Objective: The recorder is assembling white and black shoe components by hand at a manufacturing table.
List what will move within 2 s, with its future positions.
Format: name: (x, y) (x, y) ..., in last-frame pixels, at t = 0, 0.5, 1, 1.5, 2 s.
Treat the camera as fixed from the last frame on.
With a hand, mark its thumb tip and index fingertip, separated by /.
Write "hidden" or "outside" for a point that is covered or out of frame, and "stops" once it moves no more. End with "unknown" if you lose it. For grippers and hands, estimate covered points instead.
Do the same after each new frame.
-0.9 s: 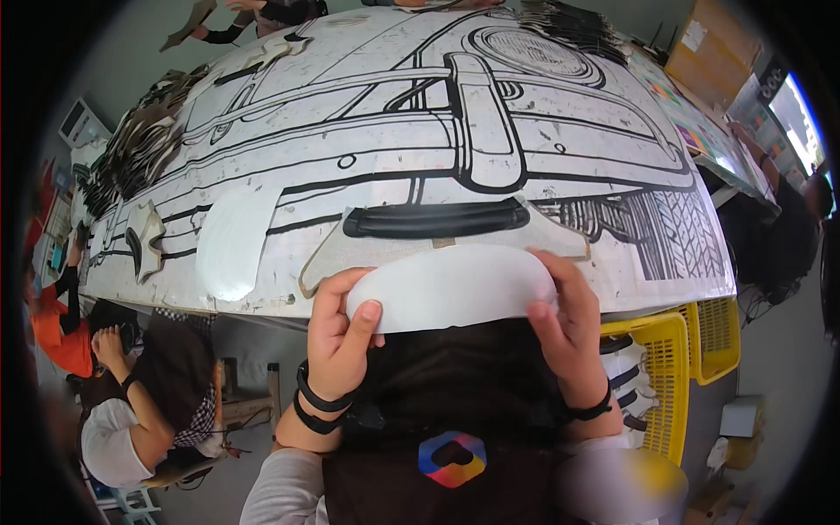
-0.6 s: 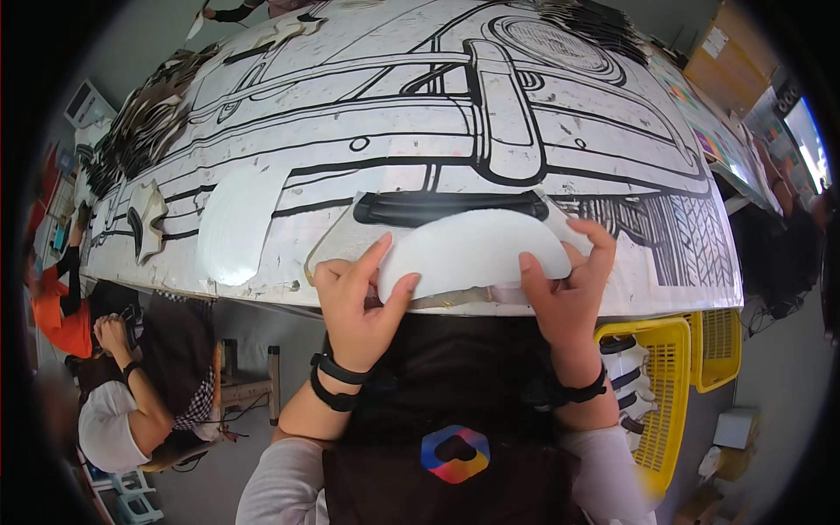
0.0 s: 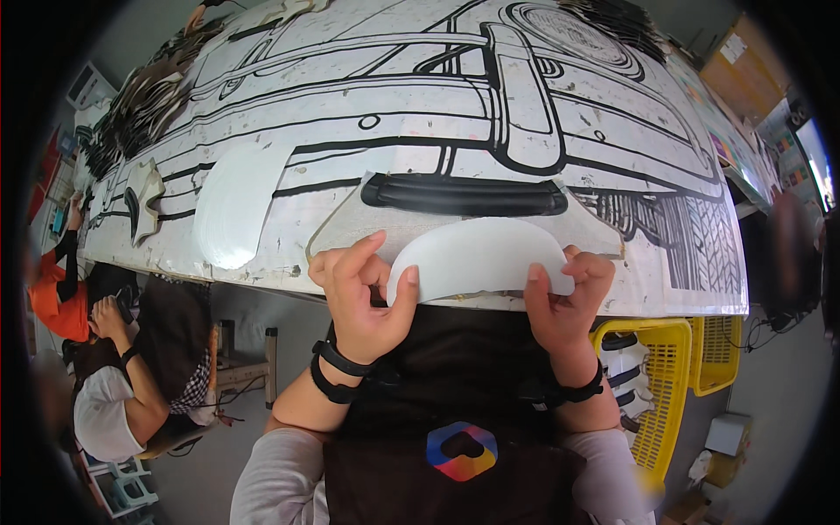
left hand: (406, 273)/(379, 236) (410, 272)/(394, 235) (415, 269)/(402, 227) (405, 266)/(381, 229) (408, 266)/(384, 223)
right hand: (532, 270)/(565, 266) (535, 266)/(560, 262) (528, 276)/(548, 274) (533, 265)/(559, 259) (532, 268)/(559, 262)

